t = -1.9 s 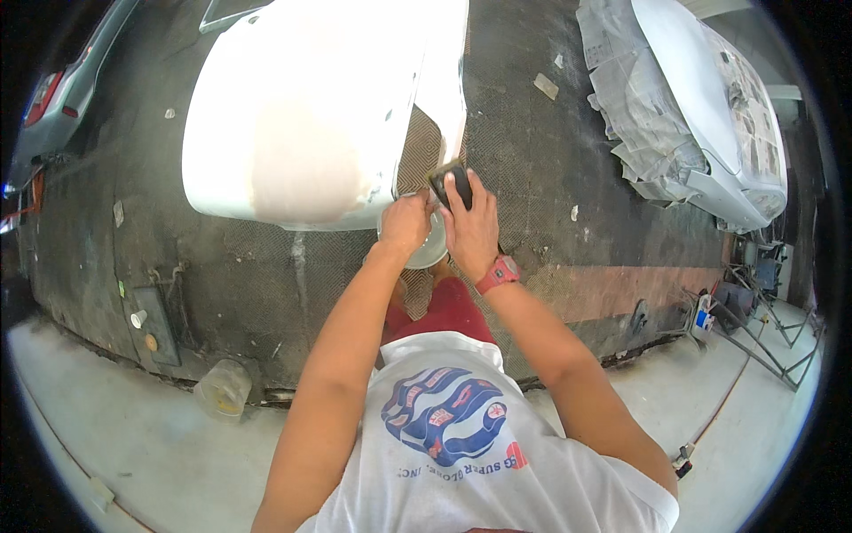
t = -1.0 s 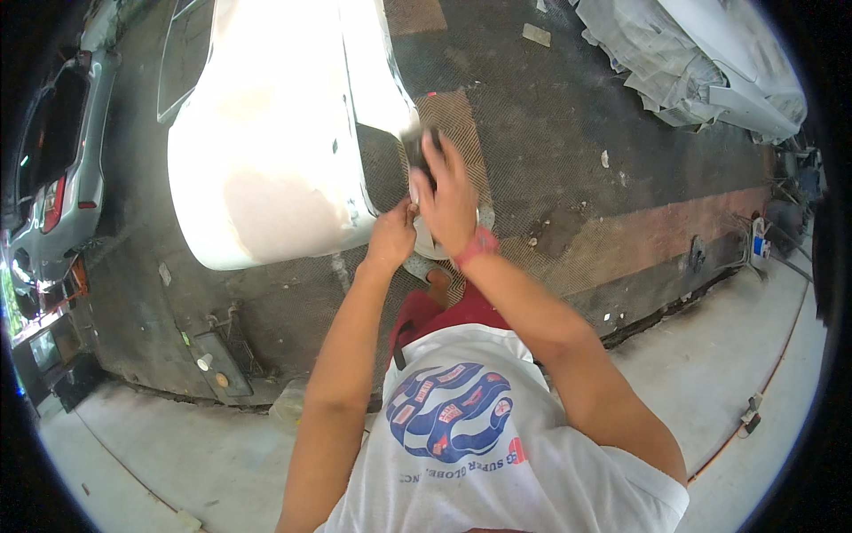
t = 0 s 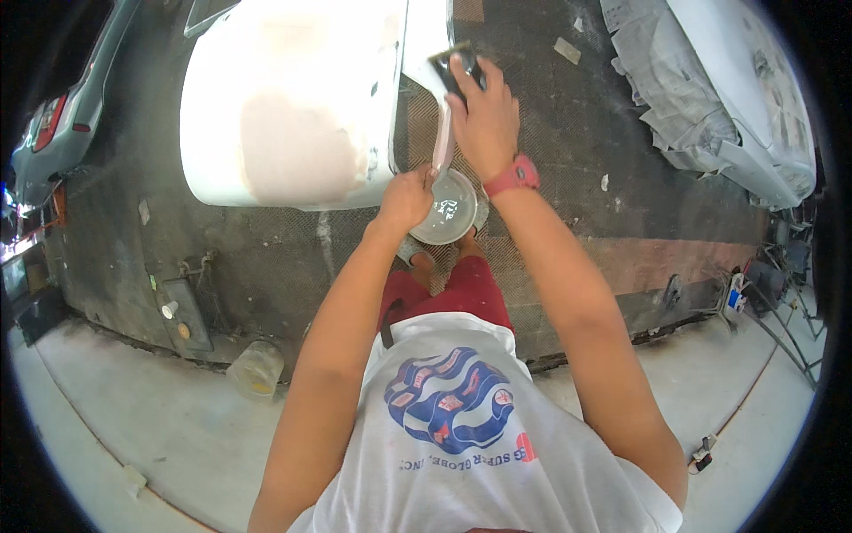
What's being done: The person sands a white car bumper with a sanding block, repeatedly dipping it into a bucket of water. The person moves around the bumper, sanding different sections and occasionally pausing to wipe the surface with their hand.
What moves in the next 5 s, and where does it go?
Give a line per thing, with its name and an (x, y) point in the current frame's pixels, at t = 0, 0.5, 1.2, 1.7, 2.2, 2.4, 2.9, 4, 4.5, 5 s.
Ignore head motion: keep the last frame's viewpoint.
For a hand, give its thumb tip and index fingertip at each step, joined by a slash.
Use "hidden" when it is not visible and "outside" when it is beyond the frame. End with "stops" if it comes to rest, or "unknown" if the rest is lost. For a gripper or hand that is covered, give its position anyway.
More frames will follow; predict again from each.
long black sanding block: (465, 83) (468, 161) (471, 143) (466, 174) (486, 194) (544, 237) (568, 336) (495, 274) (431, 199) (437, 222)
left hand: (433, 173)/(429, 171) (432, 182)/(436, 170) (436, 181)/(441, 162) (432, 184)/(436, 168) (424, 188)/(426, 169) (425, 179)/(425, 144) (416, 134)/(420, 92) outside outside unknown
right hand: (455, 102)/(455, 64) (462, 178)/(443, 146) (462, 158)/(450, 125) (460, 190)/(445, 160) (481, 208)/(455, 185) (536, 247)/(533, 219) (563, 329)/(578, 314) (508, 253)/(505, 253) (427, 203)/(436, 201) (430, 207)/(432, 202)

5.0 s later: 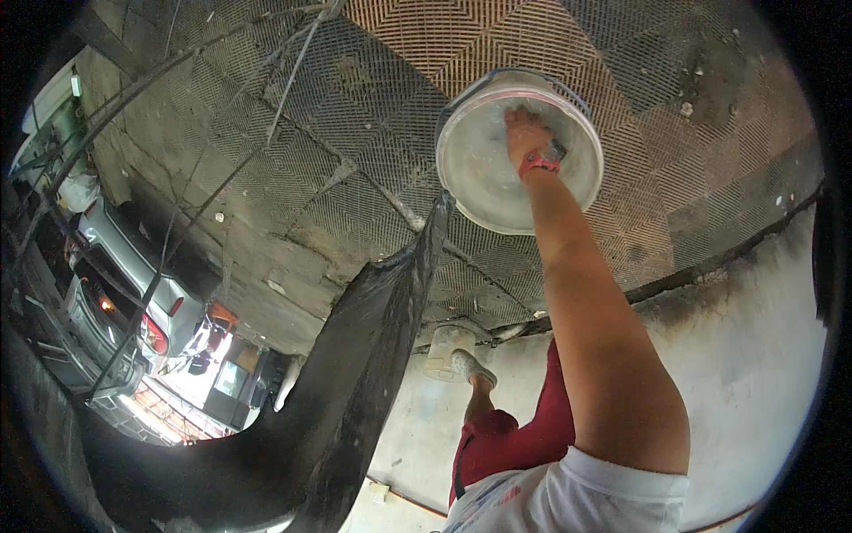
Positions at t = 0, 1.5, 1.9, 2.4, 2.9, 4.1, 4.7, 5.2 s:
long black sanding block: (543, 144) hidden outside (743, 372) (744, 390) (724, 512) (678, 530) outside

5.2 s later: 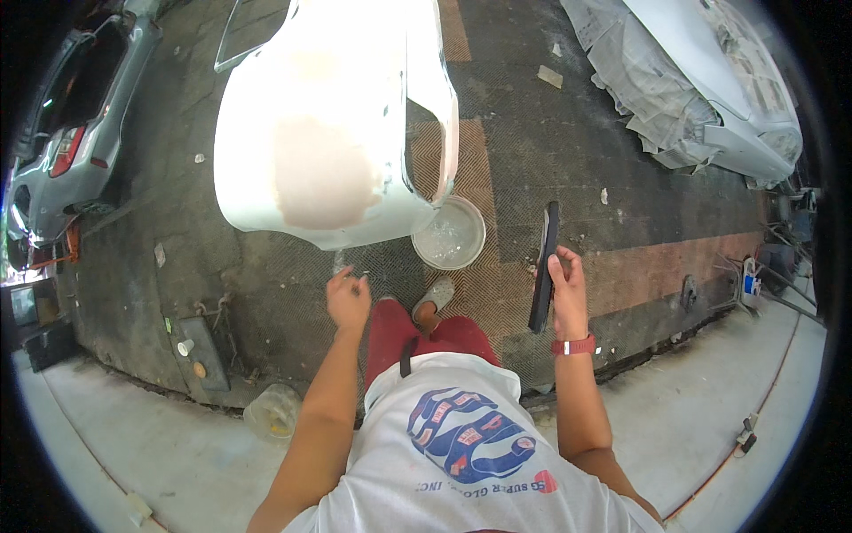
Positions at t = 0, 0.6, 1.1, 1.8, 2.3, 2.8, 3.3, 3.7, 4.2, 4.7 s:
long black sanding block: (545, 266) (479, 284) (499, 254) (474, 117) (479, 139) (476, 98) (474, 104) (466, 113) (469, 193) (469, 189)
left hand: (366, 287)/(347, 262) (357, 386)/(352, 378) (366, 372)/(365, 366) (414, 232)/(415, 221) (423, 220)/(432, 218) (426, 225)/(435, 224) stops
right hand: (551, 256)/(553, 249) (488, 270)/(489, 261) (507, 235)/(511, 219) (472, 123)/(466, 96) (477, 140)/(466, 119) (479, 108)/(470, 85) (473, 112)/(468, 89) (470, 121)/(462, 100) (468, 190)/(455, 178) (461, 189)/(460, 177)

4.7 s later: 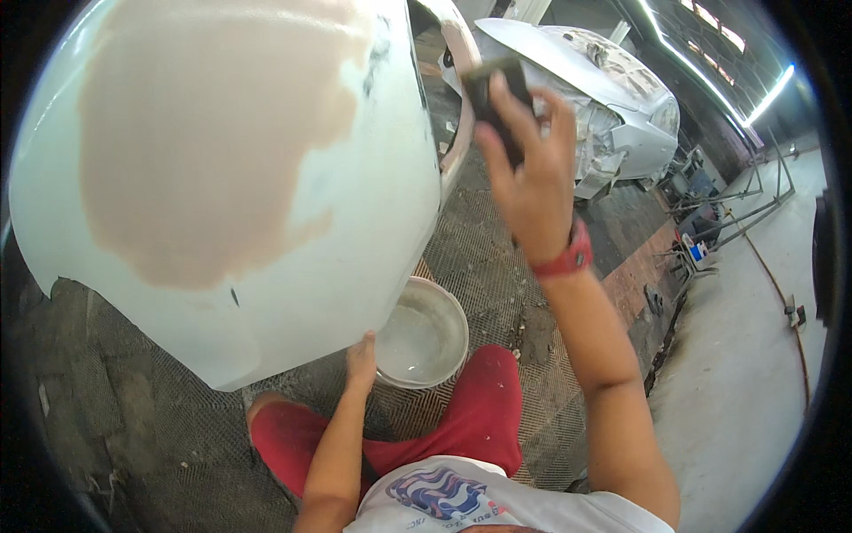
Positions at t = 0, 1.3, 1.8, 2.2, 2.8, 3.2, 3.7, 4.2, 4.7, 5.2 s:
long black sanding block: (509, 127) (476, 173) (493, 180) (500, 149) (492, 150) (493, 156) (486, 181) (495, 145) (484, 135) (482, 183)
right hand: (484, 147)/(494, 95) (456, 159)/(475, 104) (468, 170)/(493, 118) (479, 131)/(499, 77) (469, 134)/(485, 81) (469, 149)/(486, 95) (463, 175)/(481, 122) (477, 127)/(507, 76) (477, 119)/(501, 72) (477, 158)/(503, 111)

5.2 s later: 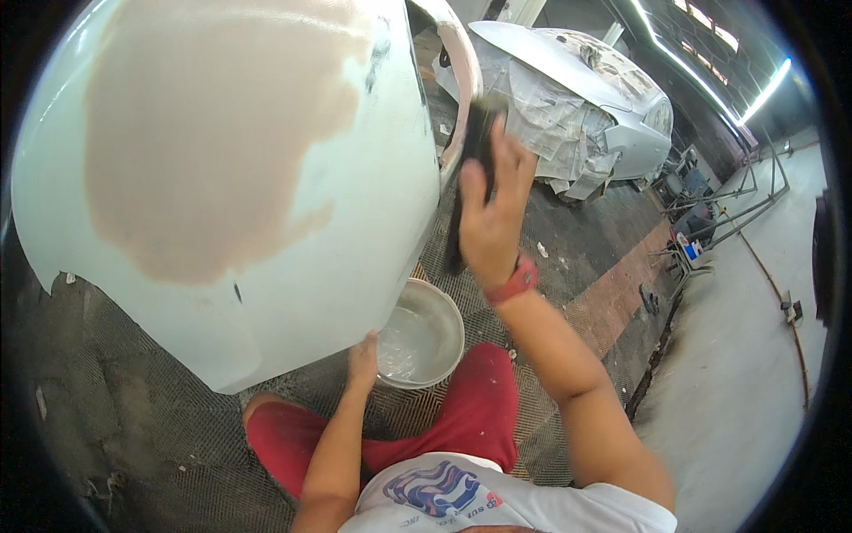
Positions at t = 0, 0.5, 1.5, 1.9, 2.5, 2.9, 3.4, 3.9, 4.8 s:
long black sanding block: (475, 179) (476, 164) (475, 134) (474, 152) (488, 81) (488, 83) (484, 83) (485, 74) (498, 94)
right hand: (470, 154)/(495, 107) (458, 161)/(478, 106) (471, 93)/(490, 57) (470, 103)/(488, 60) (483, 42)/(492, 21) (477, 42)/(475, 26) (476, 39)/(475, 15) (463, 20)/(464, 2) (484, 56)/(488, 31)

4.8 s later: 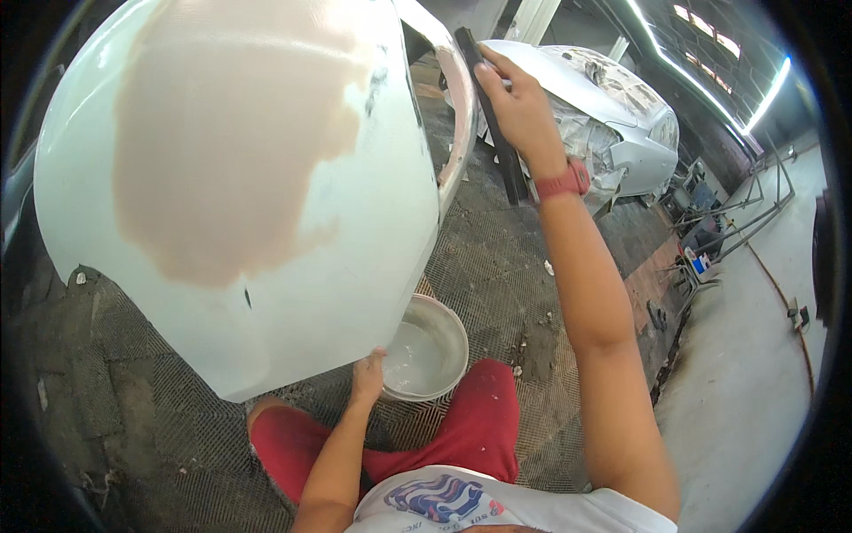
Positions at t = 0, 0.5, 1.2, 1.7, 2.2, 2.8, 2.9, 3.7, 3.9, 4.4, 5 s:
long black sanding block: (493, 116) (480, 137) (497, 117) (471, 49) (478, 94) (397, 344) (402, 352) (389, 365) (384, 338) (498, 244) (471, 14)
left hand: (379, 347)/(383, 355) (372, 342)/(379, 353) (380, 346)/(384, 354) (375, 342)/(380, 350) (365, 339)/(375, 348) (398, 358)/(393, 356) (400, 359)/(396, 358) (393, 366)/(390, 364) (395, 368)/(388, 367) (464, 320)/(463, 308) (381, 33)/(424, 30)
right hand: (479, 80)/(483, 56) (473, 110)/(486, 75) (480, 141)/(479, 94) (474, 67)/(457, 38) (473, 112)/(459, 70) (397, 356)/(399, 343) (392, 359)/(392, 346) (381, 372)/(370, 355) (401, 355)/(379, 332) (525, 249)/(503, 225) (525, 2)/outside

